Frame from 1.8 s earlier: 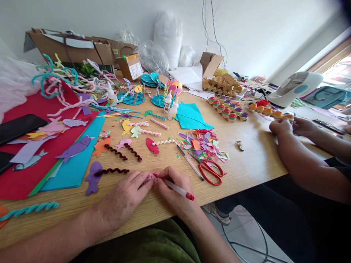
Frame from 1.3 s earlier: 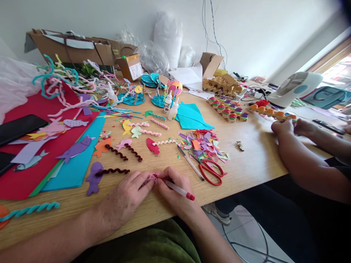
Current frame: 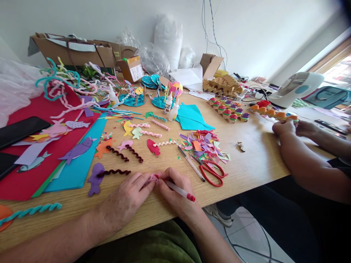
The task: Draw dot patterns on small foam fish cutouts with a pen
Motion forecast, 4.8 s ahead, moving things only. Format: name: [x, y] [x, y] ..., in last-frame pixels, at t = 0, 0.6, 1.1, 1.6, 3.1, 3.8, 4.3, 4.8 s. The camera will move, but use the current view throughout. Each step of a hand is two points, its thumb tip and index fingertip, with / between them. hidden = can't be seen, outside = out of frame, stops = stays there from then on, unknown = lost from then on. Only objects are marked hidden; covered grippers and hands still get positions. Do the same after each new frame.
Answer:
red and white pen: [175, 188] [175, 188] [176, 188] [175, 188] [202, 200] [175, 201] [190, 182] [171, 179]
left hand: [146, 187]/[156, 180] [147, 188]/[156, 181] [148, 187]/[156, 180] [147, 187]/[155, 181] [129, 185]/[140, 184] [134, 195]/[147, 192] [135, 191]/[140, 192] [134, 183]/[138, 190]
right hand: [161, 180]/[160, 183] [161, 180]/[159, 183] [161, 181]/[159, 184] [160, 180]/[159, 184] [180, 184]/[180, 188] [159, 193]/[156, 196] [172, 172]/[167, 172] [165, 175]/[159, 170]

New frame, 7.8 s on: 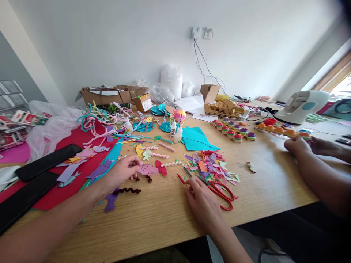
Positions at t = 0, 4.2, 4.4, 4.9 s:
small pink dotted foam fish: [147, 169] [101, 148] stops
long pink foam fish: [86, 153] [86, 155] [83, 154] [106, 153]
left hand: [142, 168]/[141, 167] [92, 149]/[91, 146] [87, 150]/[87, 149] [107, 150]/[100, 151]

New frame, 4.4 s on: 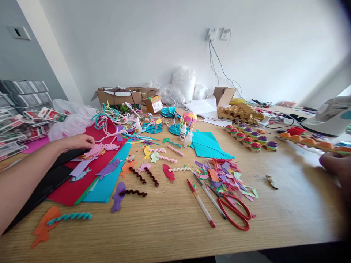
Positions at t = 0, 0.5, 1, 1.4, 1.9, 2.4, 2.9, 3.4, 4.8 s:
long pink foam fish: [95, 151] [115, 152] [133, 166] [128, 170] [108, 163] [110, 167] [111, 170] stops
left hand: [99, 147]/[99, 146] [117, 150]/[111, 150] [138, 157]/[135, 161] [140, 163]/[133, 166] [117, 157]/[116, 157] [117, 162]/[117, 161] [115, 163]/[115, 162] [101, 149]/[100, 146] [100, 149]/[102, 145]

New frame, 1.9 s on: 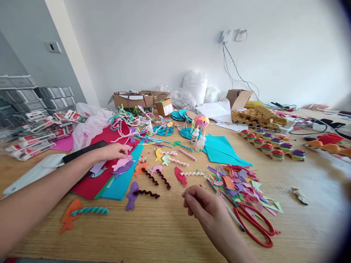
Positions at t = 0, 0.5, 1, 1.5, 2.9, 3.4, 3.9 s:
left hand: [131, 158]/[129, 157] [130, 162]/[130, 161] [129, 163]/[128, 162] [116, 149]/[115, 146] [115, 148]/[116, 145] [111, 142]/[111, 140] [121, 150]/[117, 153]
right hand: [185, 195]/[184, 206] [198, 208]/[197, 220] [200, 211]/[200, 224] [208, 214]/[208, 225] unknown

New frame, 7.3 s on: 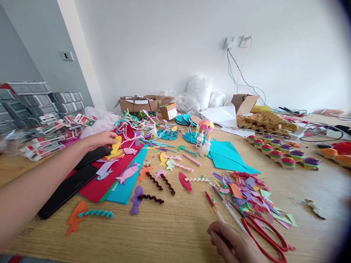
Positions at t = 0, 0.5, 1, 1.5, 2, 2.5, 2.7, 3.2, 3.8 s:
yellow foam fish: [116, 145] [169, 178] [182, 197] [179, 201] [172, 201] [179, 200] [180, 201] [180, 202] [154, 183]
left hand: [123, 142]/[123, 143] [168, 177]/[165, 173] [182, 192]/[173, 193] [174, 195]/[167, 196] [170, 192]/[163, 190] [176, 194]/[169, 192] [176, 196]/[170, 194] [173, 196]/[175, 194] [153, 168]/[156, 168]

